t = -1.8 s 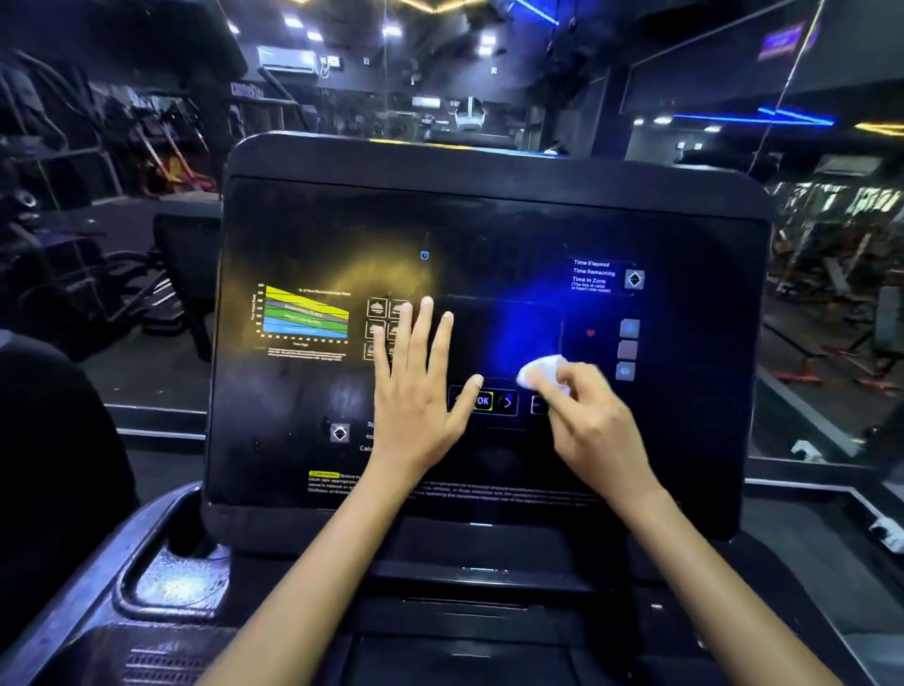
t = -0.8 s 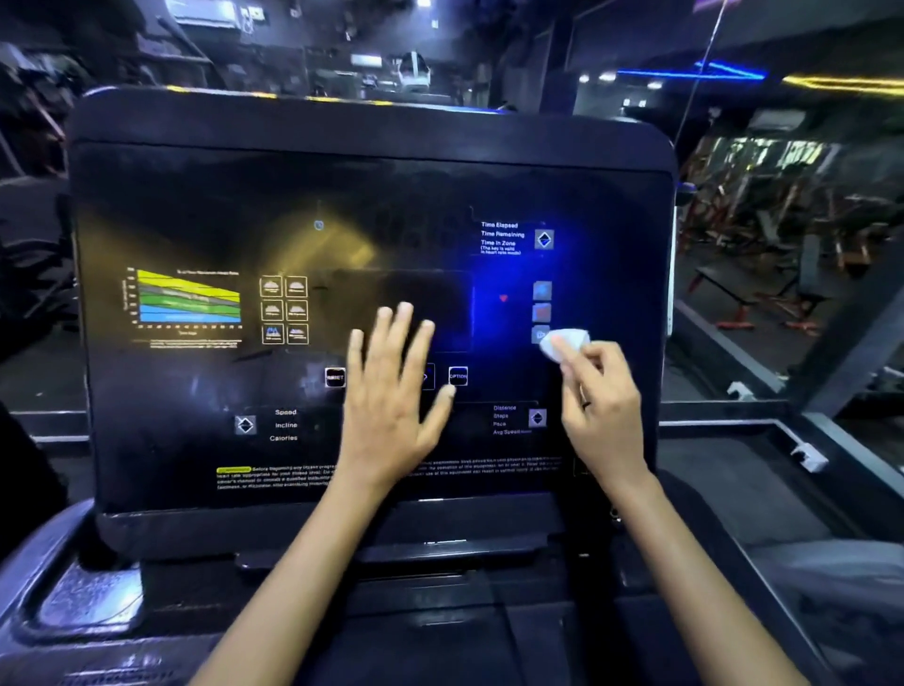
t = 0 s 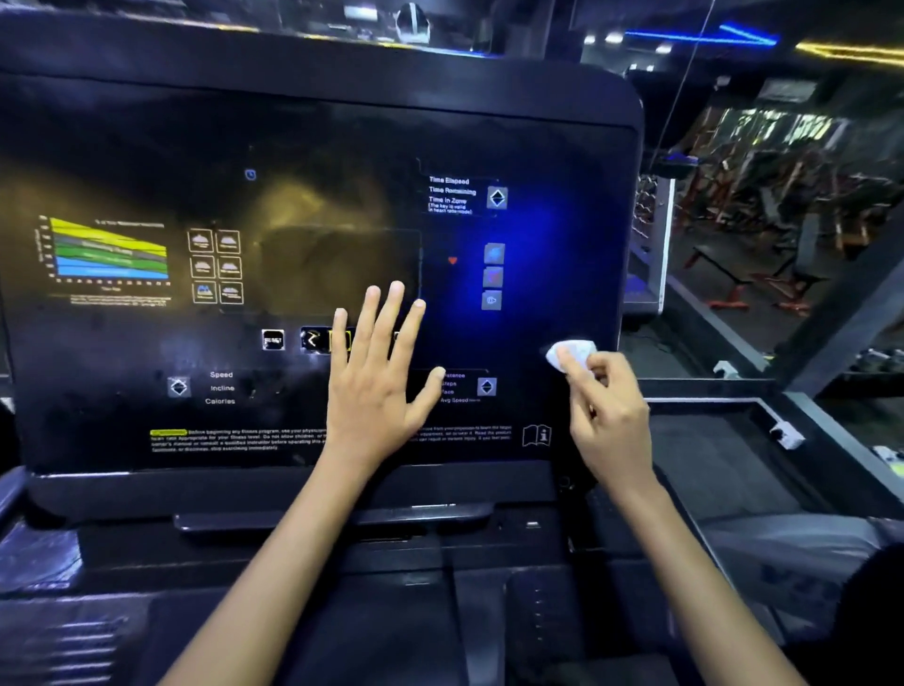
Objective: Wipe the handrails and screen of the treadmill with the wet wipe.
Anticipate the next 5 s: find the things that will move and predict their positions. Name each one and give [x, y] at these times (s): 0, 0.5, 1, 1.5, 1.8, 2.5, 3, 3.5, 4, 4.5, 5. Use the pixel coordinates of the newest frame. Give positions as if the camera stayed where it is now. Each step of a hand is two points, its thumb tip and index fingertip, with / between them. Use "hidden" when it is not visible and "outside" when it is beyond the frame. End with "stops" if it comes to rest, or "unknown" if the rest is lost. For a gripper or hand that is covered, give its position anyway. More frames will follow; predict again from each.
white wet wipe: [571, 354] [542, 442] [486, 455] [443, 411] [395, 421] [327, 419] [281, 424] [244, 457] [184, 444] [186, 459] [222, 469]
left hand: [433, 359]/[412, 297] [453, 450]/[430, 389] [433, 500]/[420, 441] [350, 517]/[327, 458] [319, 521]/[290, 462] [323, 525]/[287, 462] [245, 595]/[180, 532] [210, 677]/[217, 628] [186, 675]/[198, 647] stops
right hand: [587, 382]/[569, 347] [564, 458]/[536, 434] [517, 467]/[485, 448] [467, 432]/[437, 415] [427, 434]/[396, 425] [358, 427]/[327, 421] [311, 441]/[280, 435] [293, 469]/[248, 466] [230, 443]/[199, 444] [210, 454]/[200, 445] [248, 468]/[246, 465]

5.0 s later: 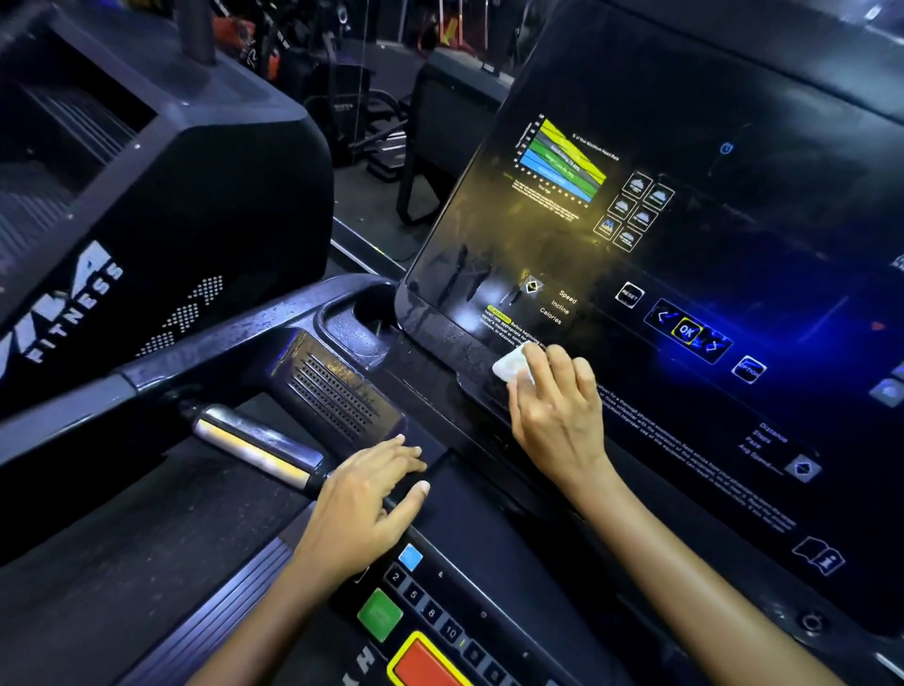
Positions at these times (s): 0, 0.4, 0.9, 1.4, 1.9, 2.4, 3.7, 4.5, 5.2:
white wet wipe: [513, 364] [515, 302] [456, 322] [440, 254] [415, 336] [429, 345] [604, 484] [665, 509] [809, 589]
left hand: [422, 484]/[424, 473] [420, 482]/[423, 470] [421, 481]/[424, 469] [421, 480]/[423, 469] [420, 482]/[421, 467] [419, 484]/[422, 466] [419, 487]/[422, 465] [538, 547]/[516, 514] [540, 538]/[515, 524]
right hand: [529, 376]/[532, 373] [538, 314]/[527, 323] [494, 346]/[477, 333] [462, 270]/[459, 269] [428, 340]/[419, 341] [454, 344]/[432, 353] [624, 507]/[605, 498] [680, 537]/[664, 532] [815, 612]/[809, 601]

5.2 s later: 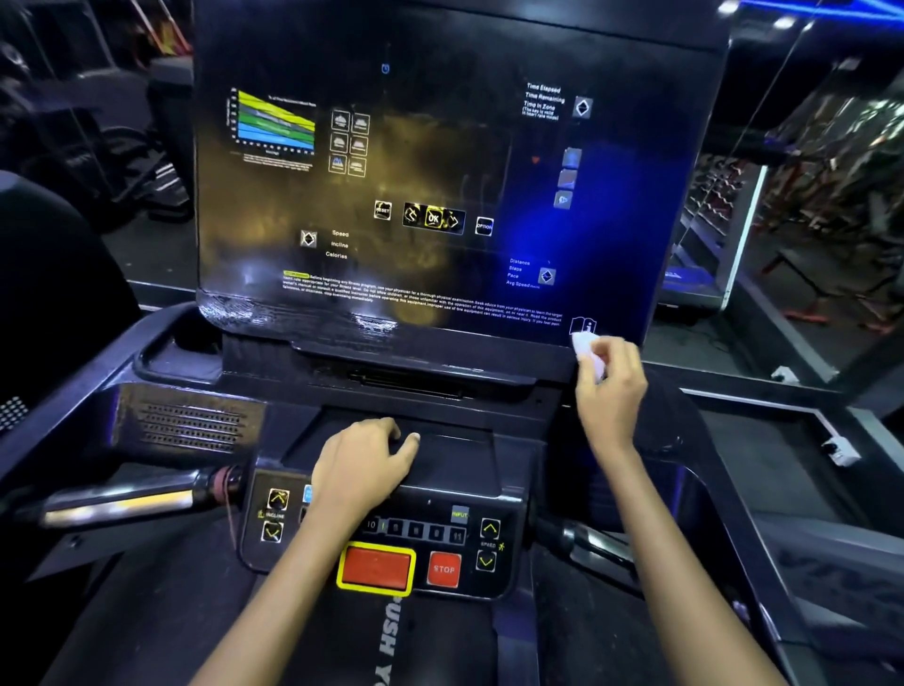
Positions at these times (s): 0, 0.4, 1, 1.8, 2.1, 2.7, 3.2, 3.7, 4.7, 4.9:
white wet wipe: [586, 351] [388, 350] [355, 348] [477, 365] [519, 330] [344, 312] [360, 307] [362, 300] [463, 516] [465, 562]
left hand: [412, 424]/[396, 429] [412, 426]/[394, 431] [376, 436]/[359, 439] [340, 428]/[319, 445] [340, 427]/[321, 445] [341, 427]/[319, 440] [339, 428]/[318, 442] [335, 427]/[316, 432] [312, 449]/[312, 450] [310, 465]/[301, 439]
right hand: [594, 362]/[589, 358] [414, 364]/[386, 362] [382, 355]/[356, 347] [485, 374]/[474, 373] [523, 344]/[514, 341] [371, 333]/[353, 326] [394, 315]/[374, 307] [394, 320]/[378, 312] [469, 535]/[460, 525] [474, 573]/[467, 564]

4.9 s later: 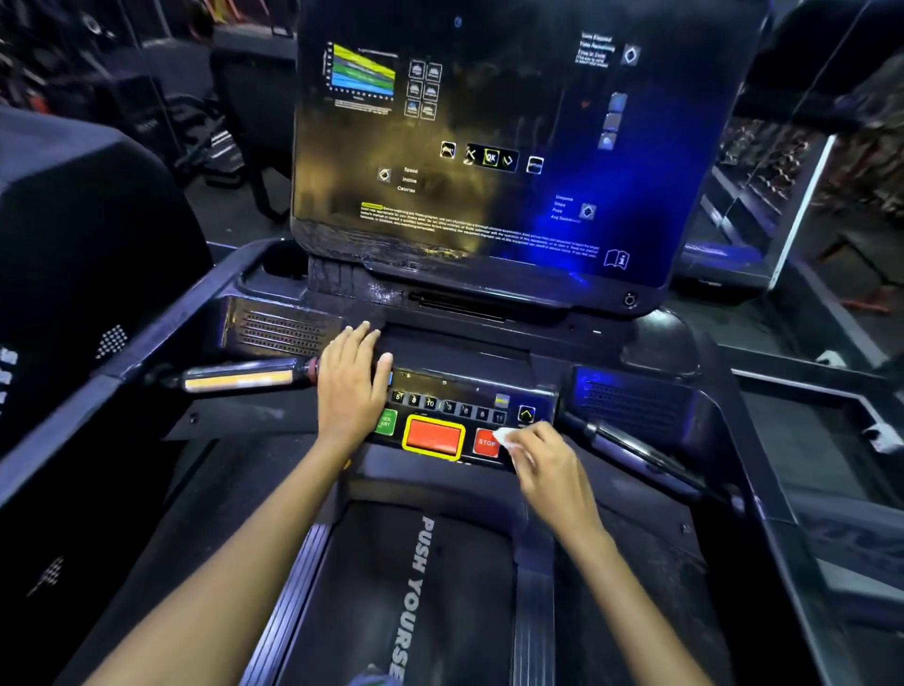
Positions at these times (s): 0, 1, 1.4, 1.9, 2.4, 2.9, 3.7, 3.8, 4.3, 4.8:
white wet wipe: [506, 437] [512, 447] [514, 451] [500, 418] [497, 404] [483, 400] [474, 381] [424, 383] [376, 376] [357, 417]
left hand: [384, 355]/[374, 339] [382, 365]/[375, 347] [382, 366]/[375, 349] [382, 369]/[375, 349] [383, 369]/[376, 349] [381, 369]/[374, 349] [383, 371]/[376, 351] [383, 374]/[378, 347] [310, 387]/[299, 358] [308, 390]/[299, 357]
right hand: [513, 443]/[507, 441] [513, 451]/[524, 461] [505, 444]/[518, 459] [499, 428]/[497, 429] [487, 404]/[499, 418] [497, 420]/[492, 415] [476, 399]/[472, 398] [426, 398]/[424, 400] [375, 393]/[377, 397] [367, 429]/[365, 435]

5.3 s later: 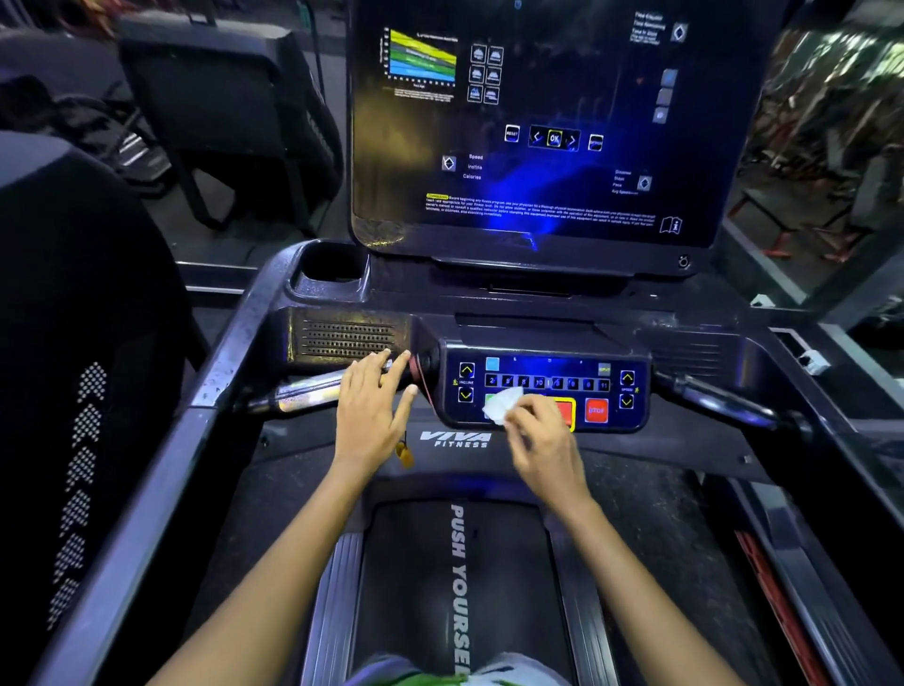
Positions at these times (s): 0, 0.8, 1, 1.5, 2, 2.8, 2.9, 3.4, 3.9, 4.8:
white wet wipe: [501, 405] [537, 405] [545, 397] [502, 362] [563, 363] [606, 370] [604, 371] [610, 369] [595, 391] [620, 378]
left hand: [409, 383]/[399, 354] [407, 382]/[396, 353] [408, 382]/[396, 353] [412, 386]/[396, 355] [430, 379]/[403, 349] [537, 357]/[522, 336] [565, 357]/[558, 344] [594, 366]/[600, 368] [582, 382]/[600, 359] [534, 375]/[506, 343]
right hand: [511, 422]/[513, 425] [541, 420]/[543, 425] [546, 413]/[550, 417] [515, 371]/[510, 365] [587, 368]/[582, 359] [609, 374]/[618, 357] [596, 372]/[609, 357] [617, 360]/[618, 340] [613, 376]/[626, 367] [633, 387]/[625, 382]

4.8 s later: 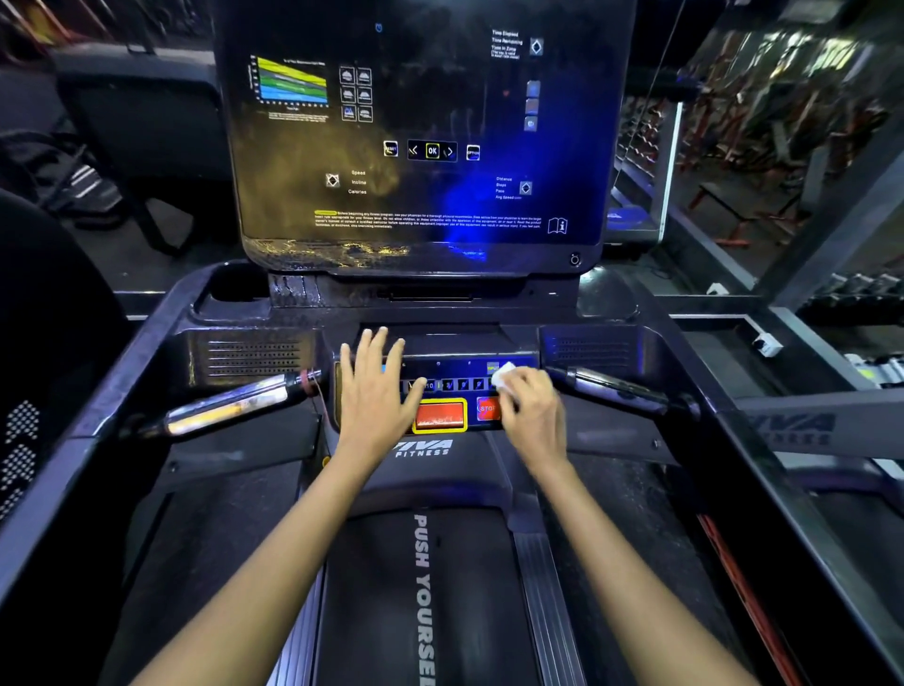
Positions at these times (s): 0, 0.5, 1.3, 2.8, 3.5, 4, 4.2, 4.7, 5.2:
white wet wipe: [503, 375] [488, 396] [528, 354] [418, 358] [298, 349] [230, 390] [205, 399] [177, 414] [220, 402]
left hand: [420, 379]/[397, 350] [396, 387]/[380, 351] [395, 387]/[378, 350] [380, 383]/[377, 348] [258, 415]/[255, 377] [143, 469]/[102, 426] [141, 477]/[69, 434] [97, 507]/[76, 471] [44, 552]/[3, 524]
right hand: [514, 382]/[508, 378] [508, 408]/[491, 392] [546, 375]/[532, 358] [429, 387]/[410, 360] [313, 355]/[302, 355] [241, 410]/[222, 399] [223, 419]/[208, 406] [206, 430]/[186, 415] [250, 421]/[228, 414]

